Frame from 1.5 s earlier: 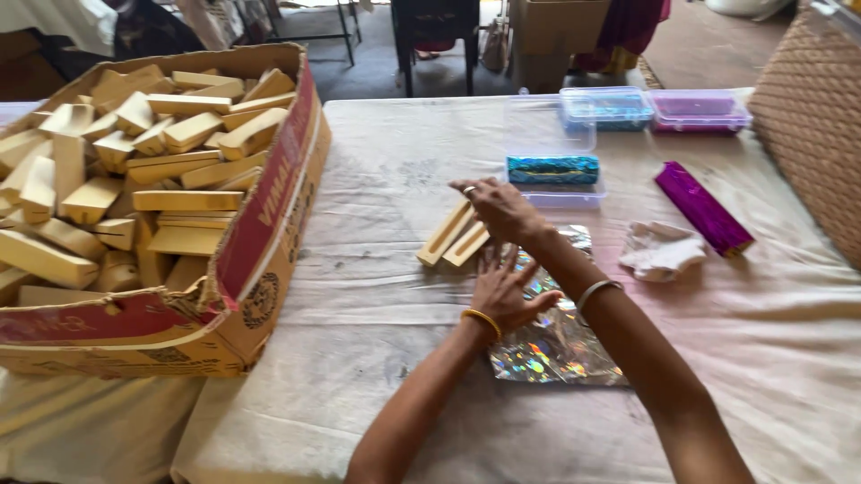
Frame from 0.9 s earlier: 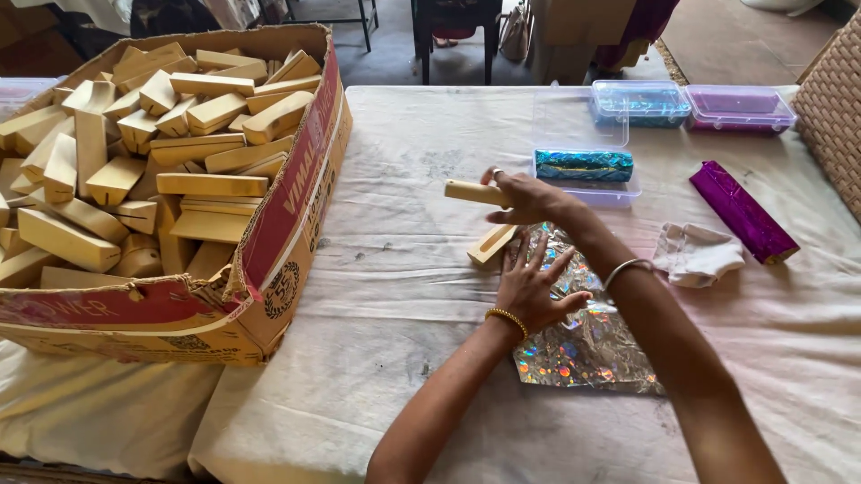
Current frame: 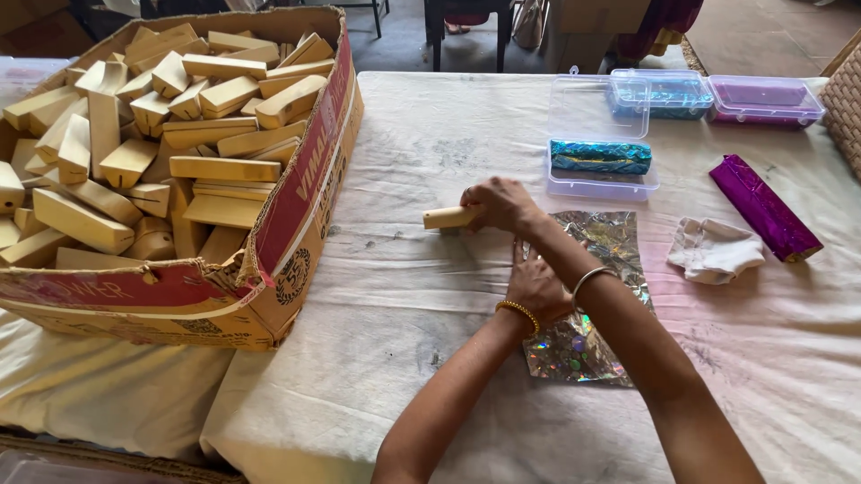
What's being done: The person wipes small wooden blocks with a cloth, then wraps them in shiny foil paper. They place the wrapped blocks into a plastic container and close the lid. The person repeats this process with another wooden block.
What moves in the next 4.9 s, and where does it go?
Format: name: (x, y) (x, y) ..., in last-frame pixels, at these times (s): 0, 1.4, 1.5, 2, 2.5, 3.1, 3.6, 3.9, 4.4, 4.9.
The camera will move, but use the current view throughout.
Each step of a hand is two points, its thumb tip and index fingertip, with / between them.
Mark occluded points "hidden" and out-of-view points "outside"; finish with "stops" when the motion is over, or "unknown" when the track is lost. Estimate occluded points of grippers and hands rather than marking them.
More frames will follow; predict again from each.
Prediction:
slotted wooden block: (457, 216) (476, 197) (488, 182) (567, 229) (545, 221) (547, 221) (553, 225) (549, 228) (560, 234) (557, 240)
shiny blue and silver foil sheet: (583, 304) (583, 303) (579, 305) (587, 312) (584, 307) (586, 309) (581, 310) (580, 308) (574, 307) (588, 250)
left hand: (597, 293)/(584, 237) (596, 290)/(585, 251) (596, 289)/(578, 239) (593, 295)/(574, 241) (593, 303)/(582, 279) (598, 294)/(578, 274) (558, 249)/(556, 215) (539, 230)/(525, 216) (536, 239)/(529, 221) (529, 242)/(531, 226)
right hand: (469, 229)/(464, 205) (487, 215)/(483, 191) (500, 205)/(499, 174) (580, 250)/(578, 228) (552, 237)/(553, 211) (555, 228)/(559, 200) (560, 239)/(564, 212) (563, 243)/(568, 215) (589, 245)/(597, 222) (596, 241)/(606, 226)

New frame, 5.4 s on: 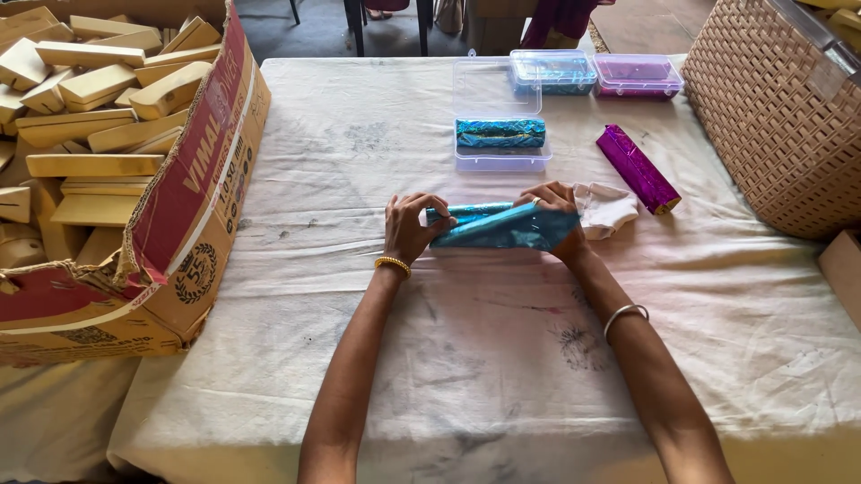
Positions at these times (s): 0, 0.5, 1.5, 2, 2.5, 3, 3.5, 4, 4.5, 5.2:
shiny blue and silver foil sheet: (500, 226) (494, 268) (486, 259) (483, 259) (485, 248) (485, 237) (482, 228) (482, 230) (481, 233) (486, 206)
left hand: (456, 218)/(444, 213) (457, 230)/(456, 213) (450, 217)/(440, 180) (455, 234)/(460, 215) (463, 238)/(464, 216) (473, 242)/(468, 210) (459, 227)/(462, 210) (461, 234)/(457, 214) (462, 244)/(459, 220) (472, 229)/(465, 195)
right hand: (512, 221)/(518, 206) (489, 269)/(479, 255) (490, 234)/(488, 211) (485, 232)/(486, 210) (488, 232)/(494, 208) (486, 240)/(503, 216) (483, 239)/(503, 213) (491, 236)/(503, 213) (502, 245)/(501, 222) (511, 219)/(508, 191)

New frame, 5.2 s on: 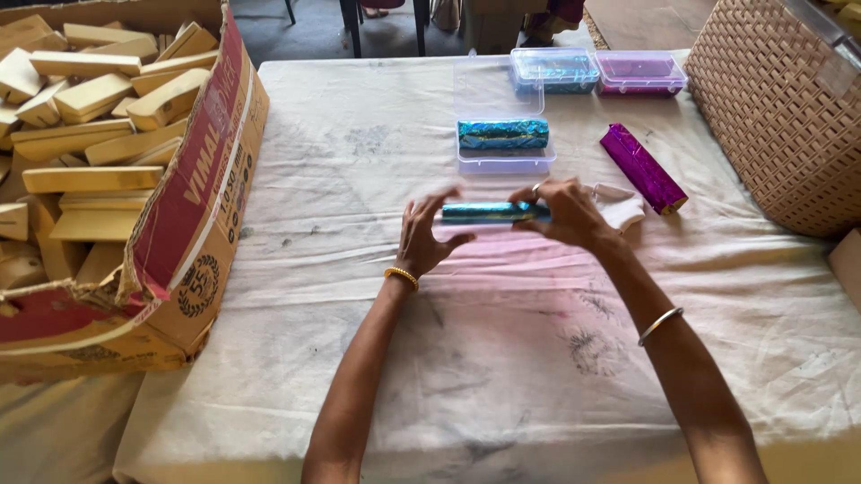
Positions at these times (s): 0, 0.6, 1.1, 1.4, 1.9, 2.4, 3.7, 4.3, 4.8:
shiny blue and silver foil sheet: (490, 212) (497, 140) (489, 193) (479, 207) (482, 206) (489, 206) (473, 214) (483, 212) (473, 206)
clear plastic container with hinged lid: (504, 151) (504, 151) (490, 190) (481, 203) (482, 201) (482, 200) (469, 205) (477, 203) (473, 196)
left hand: (476, 235)/(468, 201) (475, 231)/(451, 184) (469, 209)/(441, 173) (452, 208)/(425, 174) (441, 205)/(423, 174) (463, 215)/(461, 193) (475, 239)/(446, 202) (476, 231)/(447, 201) (464, 233)/(424, 209)
right hand: (515, 224)/(512, 196) (520, 152)/(517, 130) (515, 201)/(503, 180) (504, 221)/(488, 187) (501, 215)/(490, 186) (490, 192)/(487, 183) (480, 234)/(476, 206) (547, 130)/(535, 136) (527, 157)/(525, 164)

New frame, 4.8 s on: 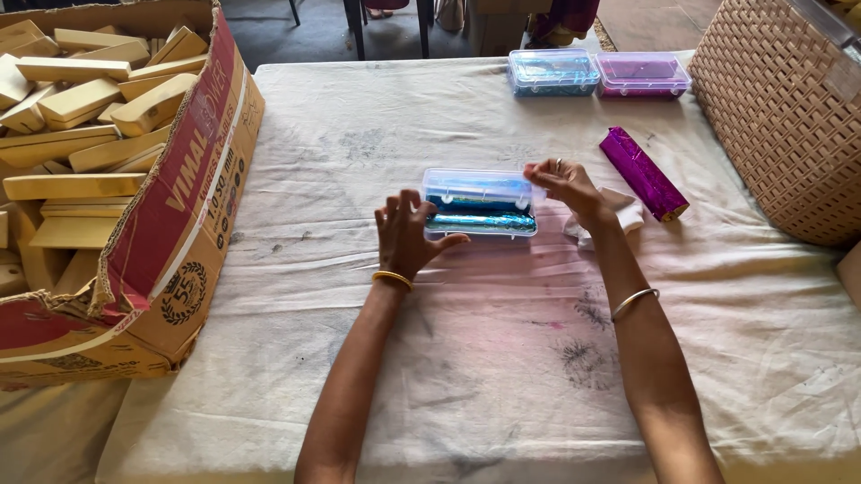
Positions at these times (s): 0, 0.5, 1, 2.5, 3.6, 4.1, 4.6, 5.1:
clear plastic container with hinged lid: (479, 207) (478, 207) (479, 208) (527, 145) (460, 83) (464, 79) (461, 87) (461, 87)
left hand: (470, 245)/(428, 219) (401, 198)/(387, 182) (440, 222)/(422, 192) (479, 230)/(444, 174) (487, 249)/(467, 207) (490, 251)/(471, 209) (488, 255)/(472, 220) (479, 259)/(474, 237)
right hand: (535, 166)/(532, 173) (519, 211)/(522, 178) (515, 216)/(509, 185) (537, 173)/(545, 136) (469, 104)/(463, 90) (462, 103)/(462, 89) (468, 128)/(465, 98) (670, 212)/(687, 186)

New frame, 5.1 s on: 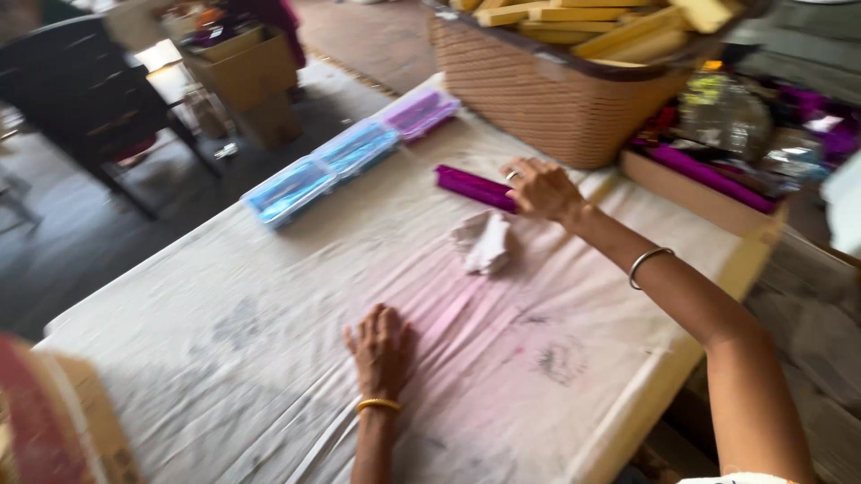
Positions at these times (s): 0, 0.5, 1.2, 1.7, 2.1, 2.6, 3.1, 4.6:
white cloth: (482, 242) (482, 242) (482, 242) (482, 242) (482, 242) (482, 242) (482, 242) (348, 348)
slotted wooden block: hidden hidden hidden outside (516, 23) (549, 4) (400, 306) (365, 319)
slotted wooden block: hidden hidden hidden hidden hidden outside (439, 270) (421, 320)
left hand: (409, 326)/(390, 311) (404, 332)/(388, 317) (393, 347)/(377, 330) (392, 354)/(373, 336) (391, 347)/(375, 328) (388, 333)/(375, 321) (382, 338)/(360, 310) (348, 354)/(304, 339)
right hand: (508, 197)/(505, 174) (670, 77)/(676, 62) (662, 9)/outside outside (528, 31)/(523, 12) (564, 8)/outside (400, 254)/(405, 254) (364, 356)/(346, 356)

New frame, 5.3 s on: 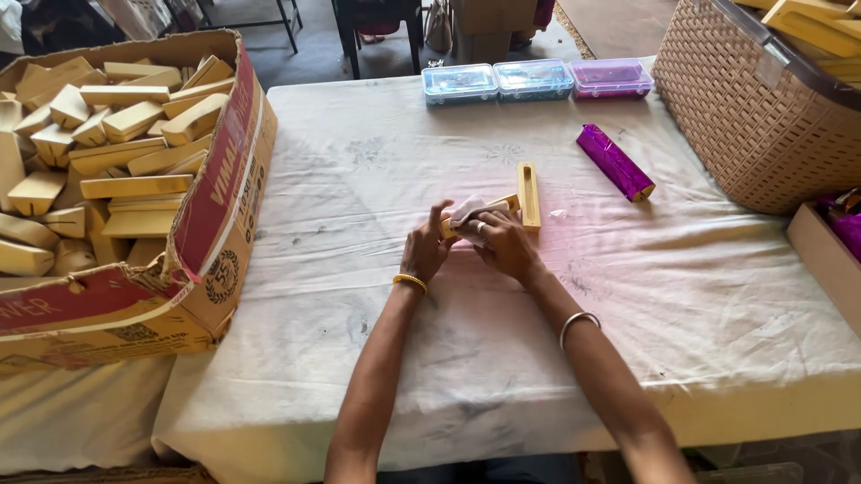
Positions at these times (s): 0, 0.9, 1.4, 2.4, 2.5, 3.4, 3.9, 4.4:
white cloth: (470, 215) (486, 208) (474, 208) (499, 204) (514, 194) (506, 207) (501, 207) (477, 215)
right hand: (470, 239)/(460, 225) (494, 218)/(488, 216) (475, 220)/(468, 222) (501, 210)/(506, 201) (511, 211)/(518, 199) (510, 215)/(508, 201) (509, 215)/(501, 203) (499, 217)/(483, 207)

